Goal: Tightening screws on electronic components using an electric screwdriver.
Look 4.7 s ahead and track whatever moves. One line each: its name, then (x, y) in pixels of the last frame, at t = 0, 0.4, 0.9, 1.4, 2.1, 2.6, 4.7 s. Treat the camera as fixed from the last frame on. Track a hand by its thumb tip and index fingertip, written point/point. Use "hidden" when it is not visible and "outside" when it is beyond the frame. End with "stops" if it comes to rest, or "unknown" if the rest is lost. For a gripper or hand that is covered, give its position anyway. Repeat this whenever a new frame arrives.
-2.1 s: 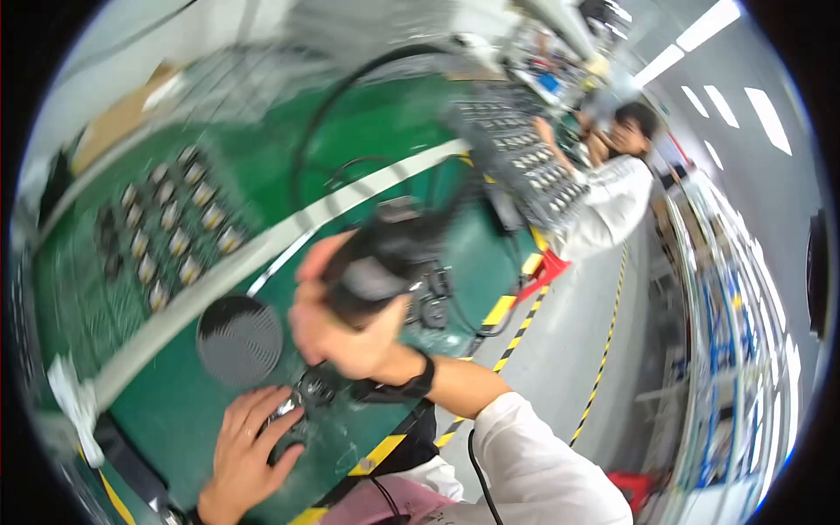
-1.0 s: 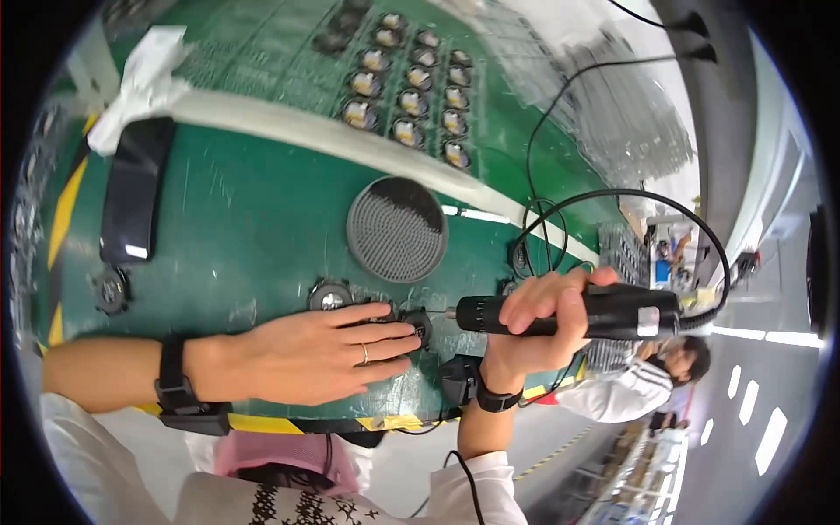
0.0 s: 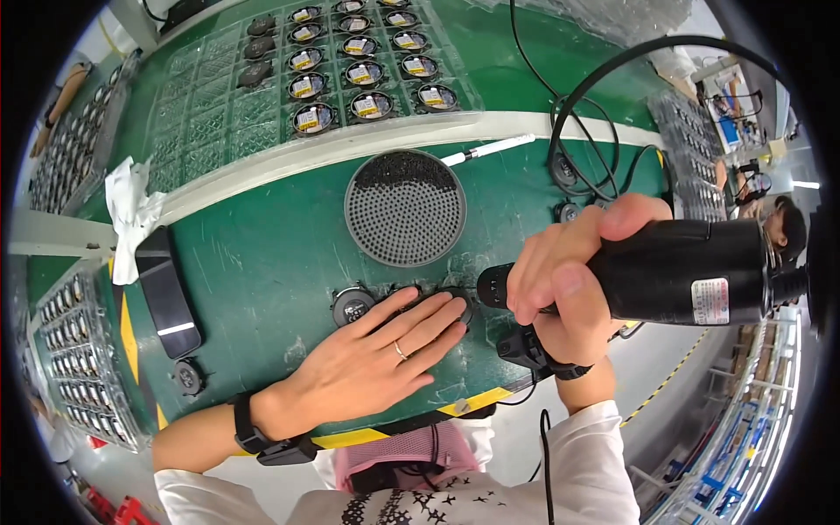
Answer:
black corded electric screwdriver: (637, 276) (624, 276) (609, 275) (590, 278) (582, 296) (604, 274) (596, 288)
round black watch case: (454, 307) (448, 307) (445, 307) (445, 307) (444, 307) (436, 309) hidden
right hand: (565, 265)/(610, 204) (558, 264)/(601, 194) (579, 261)/(604, 177) (595, 256)/(613, 167) (536, 279)/(582, 225) (574, 242)/(604, 195) (542, 274)/(607, 214)

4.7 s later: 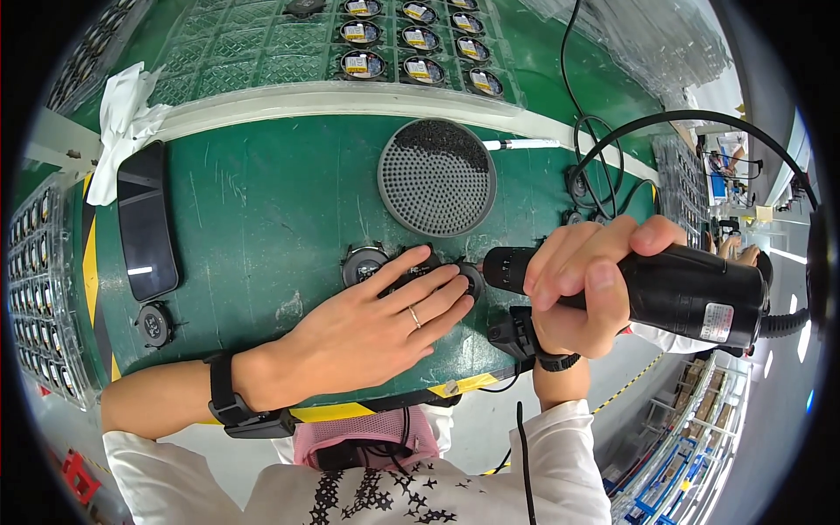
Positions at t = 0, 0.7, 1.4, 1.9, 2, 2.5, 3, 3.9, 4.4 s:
black corded electric screwdriver: (637, 285) (631, 287) (613, 258) (648, 225) (661, 221) (644, 185) (640, 190) (661, 208) (656, 207)
round black watch case: hidden hidden (461, 280) (463, 287) (474, 290) (494, 296) stops
right hand: (603, 264)/(648, 229) (601, 269)/(648, 230) (565, 227)/(602, 176) (615, 196)/(636, 161) (642, 187)/(656, 160) (599, 174)/(611, 124) (587, 168)/(593, 134) (702, 193)/(694, 172) (701, 192)/(696, 173)

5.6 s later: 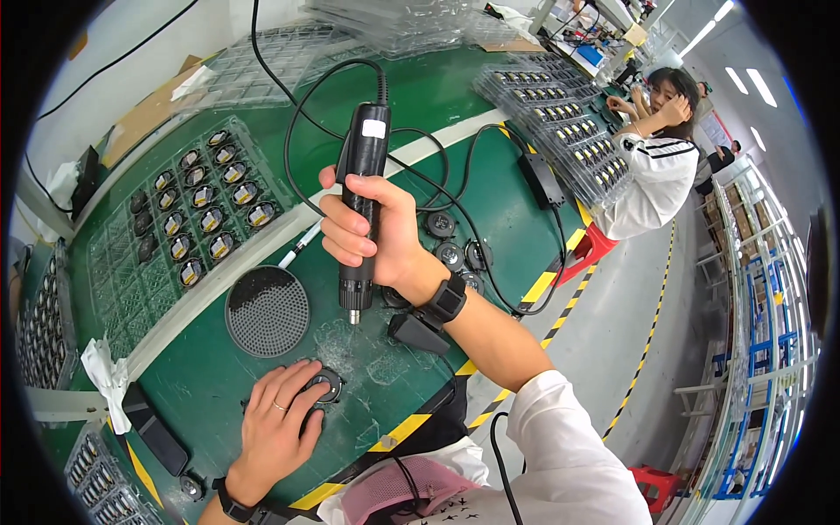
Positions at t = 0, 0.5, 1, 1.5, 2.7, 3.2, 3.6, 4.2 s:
black corded electric screwdriver: (361, 203) (367, 201) (322, 220) (317, 222) (316, 225) (346, 241) stops
round black watch case: (325, 386) (328, 388) (310, 381) (315, 381) (312, 375) (302, 381) stops
left hand: (317, 415)/(323, 387) (331, 412)/(336, 384) (330, 398)/(328, 375) (330, 397)/(327, 373) (327, 395)/(318, 377) (318, 414)/(300, 402) outside outside/(168, 518)
right hand: (352, 175)/(327, 180) (397, 152)/(317, 181) (402, 203)/(288, 203) (386, 195)/(284, 206) (384, 198)/(281, 205) (448, 229)/(297, 208) (475, 220)/(273, 196) (488, 225)/(286, 199)

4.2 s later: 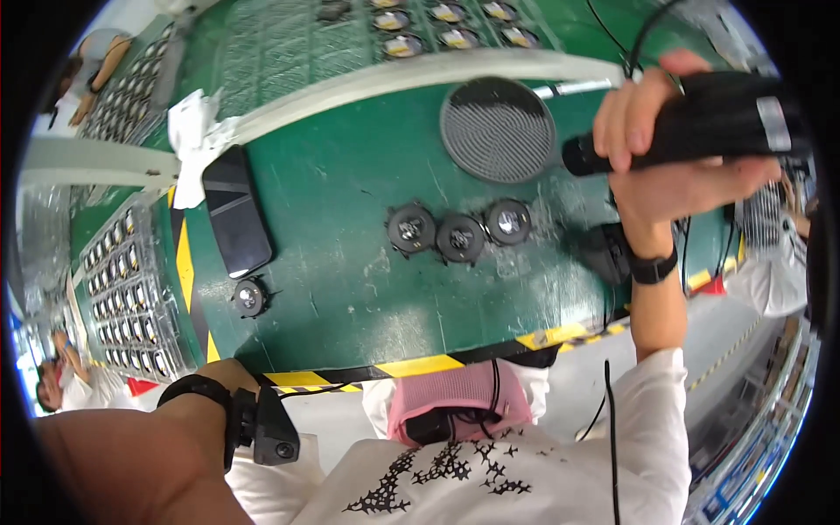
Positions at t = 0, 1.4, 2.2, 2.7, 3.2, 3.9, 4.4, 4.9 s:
black corded electric screwdriver: (689, 125) (700, 156) (688, 163) (690, 166) (691, 175) (704, 158) (688, 148) (686, 151)
left hand: (317, 445)/(261, 406) (512, 229)/(509, 214) (518, 219)/(513, 211) (521, 225)/(511, 216) (516, 228)/(512, 215) (507, 252)/(502, 229) stops
right hand: (778, 219)/(672, 54) (783, 212)/(678, 73) (785, 221)/(689, 87) (785, 215)/(684, 82) (788, 239)/(690, 86) (783, 238)/(642, 80) (775, 248)/(627, 86) (777, 256)/(632, 84)

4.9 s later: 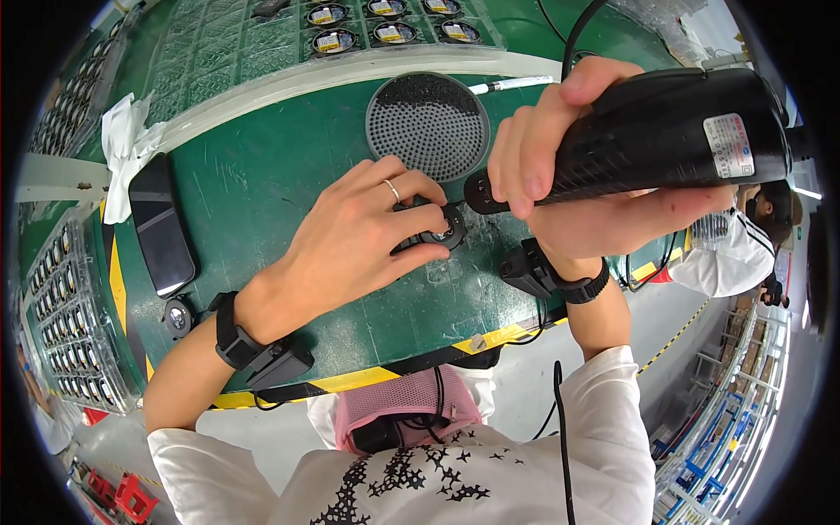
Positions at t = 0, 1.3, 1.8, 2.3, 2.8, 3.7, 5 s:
black corded electric screwdriver: (637, 142) (640, 164) (649, 170) (632, 151) (623, 152) (633, 164) (621, 185)
left hand: (432, 254)/(433, 227) (434, 234)/(426, 221) (439, 246)/(439, 209) (437, 251)/(444, 200) (440, 254)/(443, 203) unknown
right hand: (738, 251)/(577, 67) (756, 234)/(616, 75) (753, 255)/(618, 84) (743, 239)/(574, 64) (739, 253)/(572, 67) (753, 252)/(614, 57) (749, 274)/(634, 97)

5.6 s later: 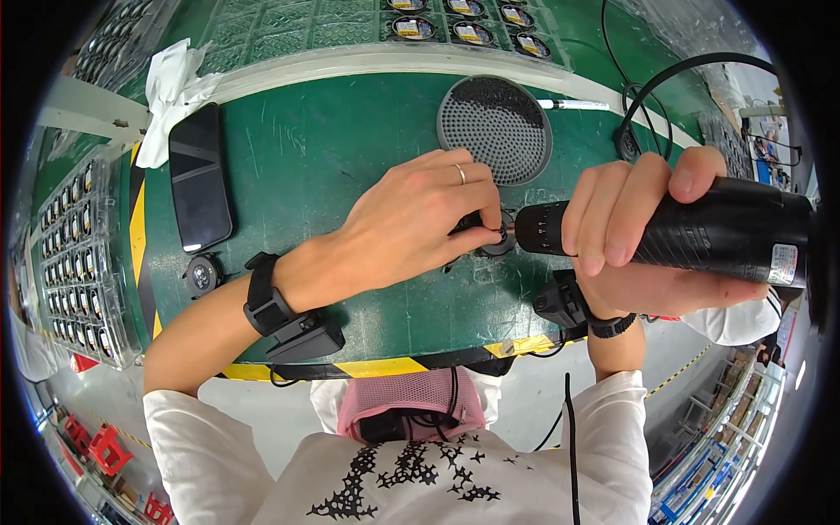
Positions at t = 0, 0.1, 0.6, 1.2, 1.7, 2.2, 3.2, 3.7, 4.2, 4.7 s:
black corded electric screwdriver: (676, 227) (675, 226) (685, 209) (673, 197) (666, 195) (650, 192) (690, 169) (673, 124) stops
left hand: (488, 237)/(480, 219) (488, 236)/(481, 219) (490, 250)/(499, 205) (488, 252)/(500, 205) (486, 251)/(496, 206) (487, 250)/(487, 207) (488, 251)/(469, 229) (486, 251)/(467, 229) (486, 251)/(474, 226) (485, 261)/(500, 222)
right hand: (760, 324)/(695, 180) (759, 324)/(694, 175) (769, 300)/(686, 107) (757, 311)/(668, 119) (753, 311)/(660, 111) (746, 315)/(616, 103) (774, 247)/(692, 80) (753, 203)/(649, 57) (749, 198)/(640, 54) (748, 205)/(647, 64)

